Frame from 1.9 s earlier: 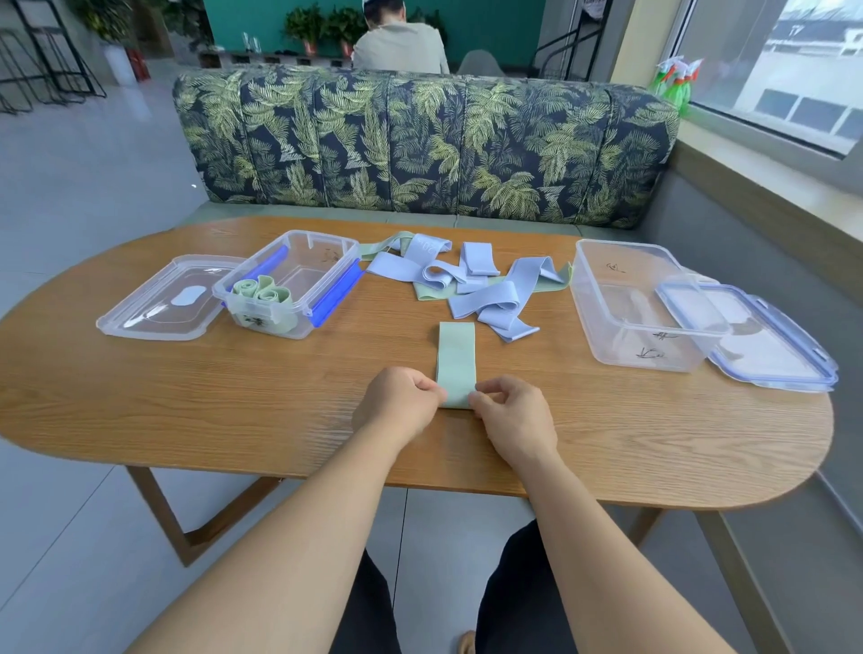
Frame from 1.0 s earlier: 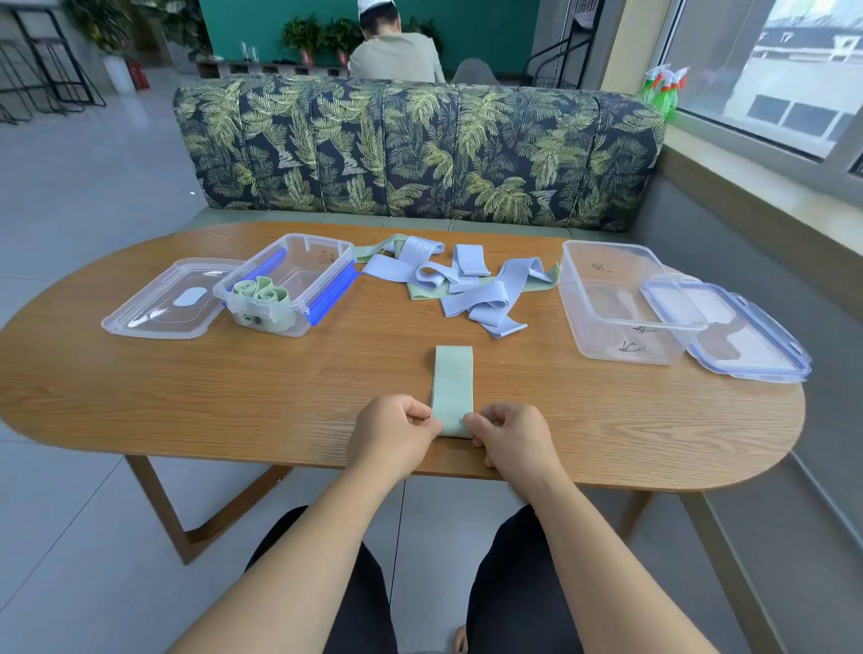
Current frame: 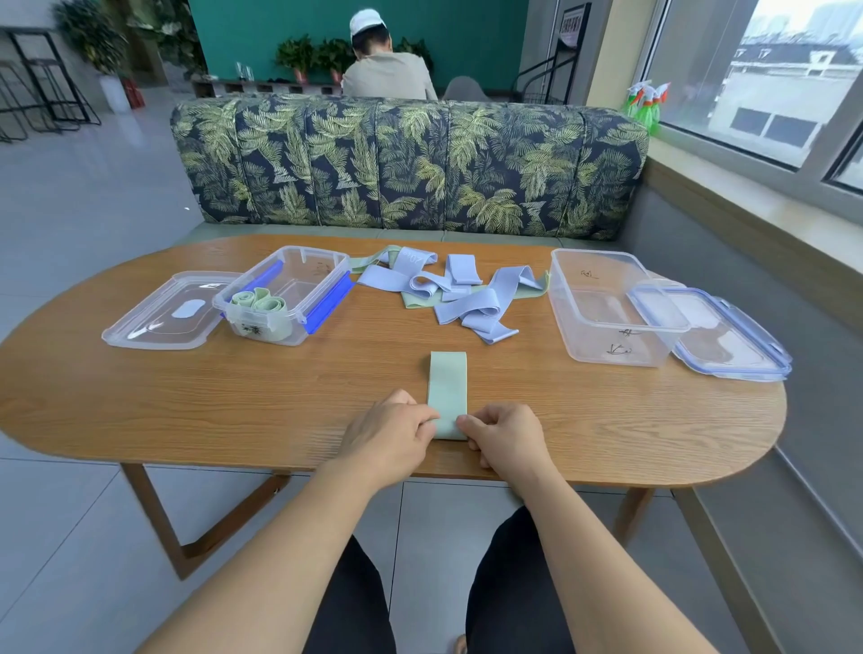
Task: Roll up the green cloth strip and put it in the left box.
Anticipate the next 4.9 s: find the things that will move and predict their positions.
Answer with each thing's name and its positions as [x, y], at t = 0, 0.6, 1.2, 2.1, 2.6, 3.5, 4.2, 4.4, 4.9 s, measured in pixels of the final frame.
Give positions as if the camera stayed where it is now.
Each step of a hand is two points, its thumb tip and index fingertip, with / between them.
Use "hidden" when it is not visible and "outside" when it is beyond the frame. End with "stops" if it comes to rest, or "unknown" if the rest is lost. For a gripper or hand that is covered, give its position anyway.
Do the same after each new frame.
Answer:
left hand: [434, 413]/[441, 407] [434, 417]/[440, 412] [436, 405]/[435, 405] [444, 407]/[435, 416] [454, 397]/[427, 381] [454, 374]/[435, 360] [427, 378]/[432, 357] [443, 369]/[438, 360] [440, 377]/[436, 359]
right hand: [462, 416]/[465, 433] [461, 414]/[460, 423] [466, 403]/[469, 414] [474, 410]/[480, 436] [480, 422]/[485, 441] [476, 414]/[483, 433] [477, 428]/[486, 438] [477, 425]/[484, 436] [471, 420]/[483, 431]

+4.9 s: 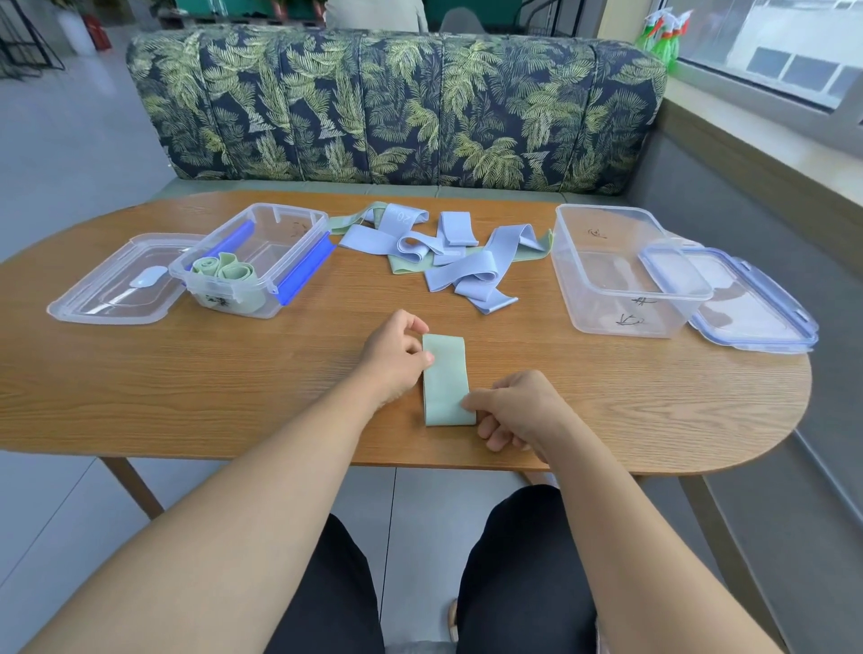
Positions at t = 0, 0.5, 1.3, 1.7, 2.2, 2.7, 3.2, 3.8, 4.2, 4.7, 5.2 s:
green cloth strip: [446, 380] [446, 377] [448, 369] [446, 366] [444, 380] [445, 370] [436, 375] [441, 367] [435, 367] [383, 339] [278, 282]
left hand: [428, 352]/[424, 332] [424, 357]/[437, 360] [446, 378]/[447, 376] [430, 376]/[422, 357] [424, 386]/[421, 380] [435, 372]/[427, 374] [406, 378]/[424, 385] [423, 351]/[416, 347] [430, 354]/[428, 348] [374, 326]/[383, 334] [267, 269]/[283, 289]
right hand: [462, 403]/[476, 414] [464, 382]/[474, 412] [468, 383]/[467, 395] [468, 370]/[472, 394] [465, 377]/[468, 396] [456, 368]/[458, 386] [450, 371]/[454, 394] [449, 357]/[461, 358] [450, 353]/[454, 342] [399, 326]/[390, 316] [290, 279]/[283, 263]

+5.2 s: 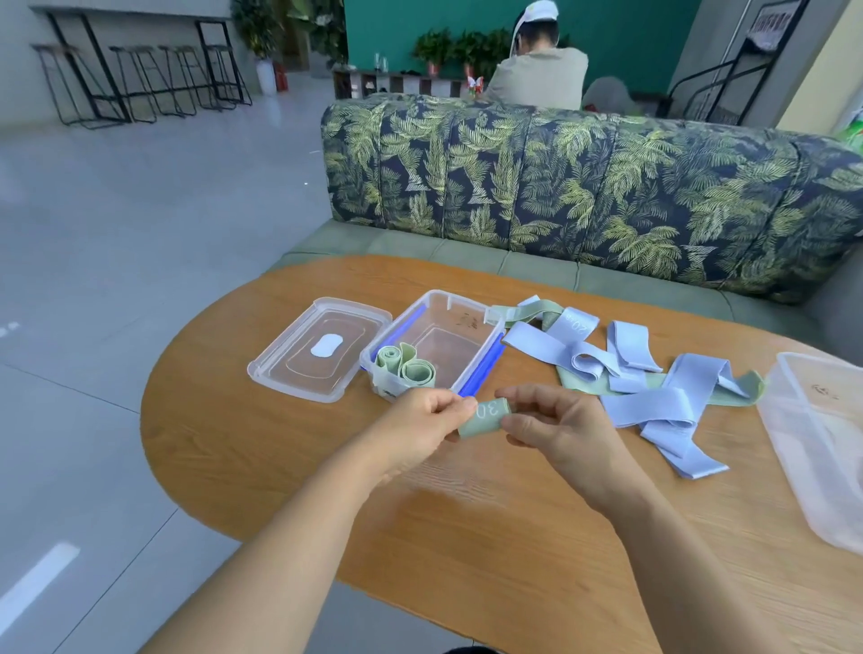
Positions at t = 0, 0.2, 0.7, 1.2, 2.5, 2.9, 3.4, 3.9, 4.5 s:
green cloth strip: [483, 418] [468, 361] [450, 347] [442, 366] [433, 391] stops
left hand: [474, 400]/[481, 421] [419, 352]/[426, 348] [432, 362]/[431, 358] [395, 344]/[393, 352] [392, 354]/[398, 361] [394, 353]/[397, 358] [405, 356]/[408, 354] [429, 380]/[415, 348] [426, 372]/[411, 342]
right hand: [500, 421]/[494, 400] [488, 366]/[481, 348] [462, 347]/[453, 329] [451, 363]/[438, 350] [422, 382]/[442, 364] [419, 385]/[441, 366] [406, 387]/[445, 378] [430, 383]/[440, 379] [432, 380]/[438, 376]

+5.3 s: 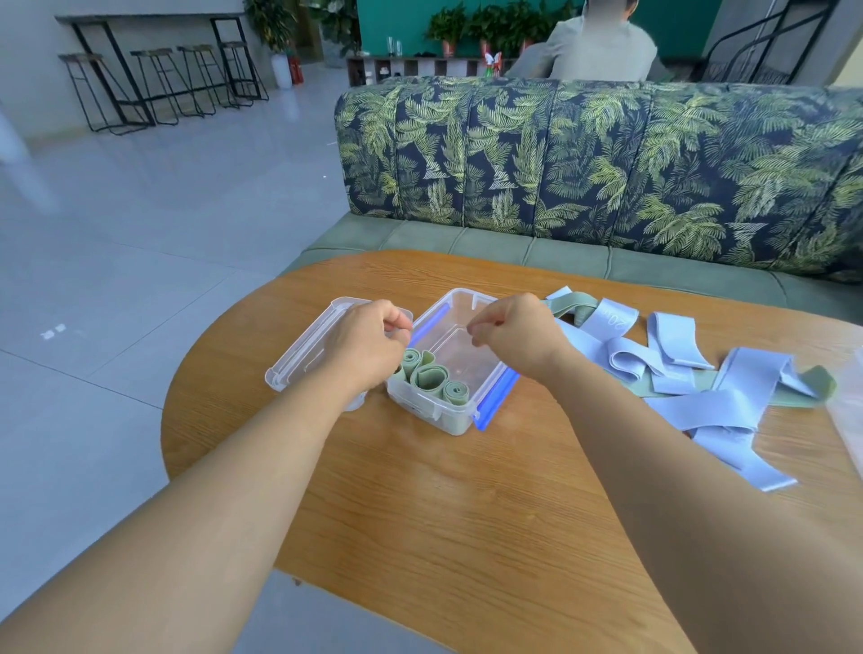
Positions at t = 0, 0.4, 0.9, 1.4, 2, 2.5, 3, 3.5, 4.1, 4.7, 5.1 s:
green cloth strip: [572, 303] [572, 303] [572, 303] [572, 303] [577, 295] [680, 292] [760, 442] [801, 537] outside [719, 506] [658, 484]
left hand: [404, 329]/[410, 327] [538, 399]/[539, 392] [601, 505]/[569, 401] [600, 501]/[571, 397] [601, 501]/[573, 396] [611, 500]/[568, 409] [760, 476]/[699, 404] [763, 470]/[735, 429] outside [710, 590]/[722, 564] [660, 558]/[646, 491]
right hand: [484, 332]/[471, 344] [607, 392]/[596, 401] [714, 427]/[696, 431] [593, 318]/[587, 306] [588, 294]/[591, 291] [708, 218]/[680, 250] [819, 320]/[783, 337] [843, 457]/[835, 453] outside [759, 355]/[742, 358] [682, 365]/[668, 364]

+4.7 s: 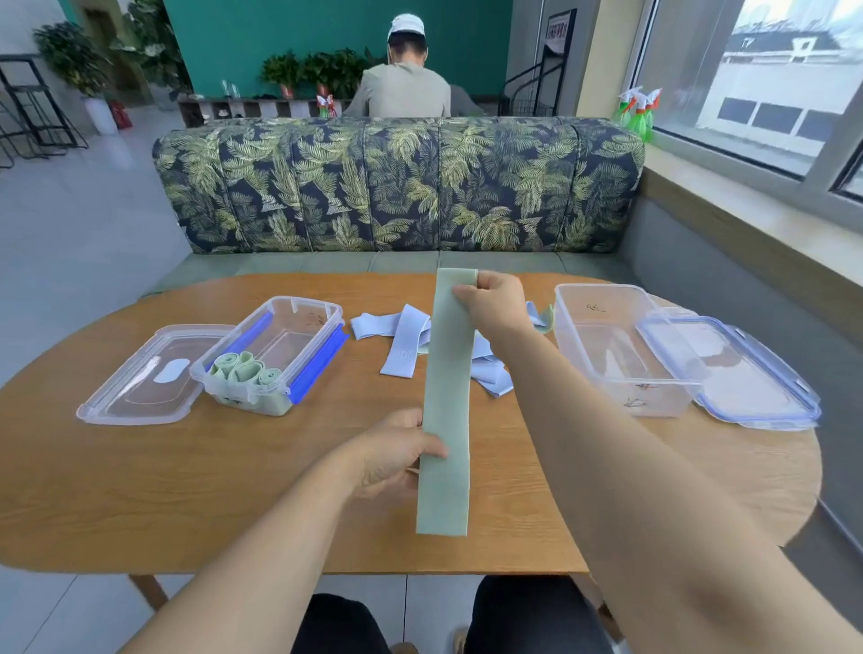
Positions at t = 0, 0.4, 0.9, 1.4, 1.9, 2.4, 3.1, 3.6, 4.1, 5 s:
green cloth strip: [448, 401] [436, 406] [436, 421] [436, 429] [444, 446] stops
left hand: [444, 456]/[456, 439] [433, 455]/[427, 415] [421, 467]/[414, 420] [429, 517]/[435, 503] [446, 523]/[446, 526] [442, 519]/[432, 535] [442, 515]/[429, 523] [444, 515]/[447, 520] [458, 516]/[466, 500] [453, 511]/[458, 508]
right hand: [460, 295]/[450, 299] [444, 319]/[441, 322] [477, 404]/[469, 388] [447, 506]/[445, 495] [464, 514]/[462, 521] [464, 520]/[472, 532] [463, 519]/[483, 524] [464, 524]/[492, 525] [463, 525]/[490, 524] [464, 527]/[460, 525]

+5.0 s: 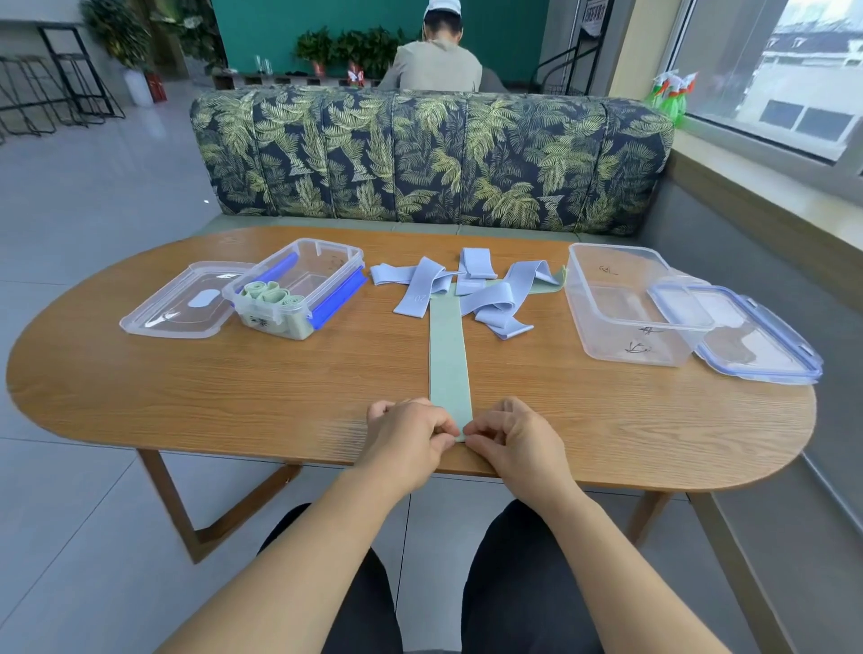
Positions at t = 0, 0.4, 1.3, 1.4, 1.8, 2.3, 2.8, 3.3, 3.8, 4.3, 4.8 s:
green cloth strip: [449, 361] [452, 371] [451, 372] [451, 373] [451, 371] [452, 371] [451, 367] [450, 364] [448, 366] [452, 390] [453, 388]
left hand: [455, 421]/[460, 422] [455, 427]/[460, 434] [457, 430]/[454, 434] [454, 430]/[453, 432] [456, 430]/[458, 431] [448, 430]/[451, 424] [448, 420]/[452, 410] [448, 410]/[450, 411] [441, 416]/[443, 410] [444, 438]/[445, 439] [448, 429]/[457, 428]
right hand: [465, 437]/[461, 435] [468, 439]/[466, 445] [467, 443]/[473, 437] [470, 443]/[477, 439] [463, 446]/[461, 435] [460, 435]/[462, 433] [465, 423]/[460, 421] [471, 420]/[467, 413] [472, 415]/[468, 414] [476, 443]/[469, 449] [481, 440]/[477, 437]

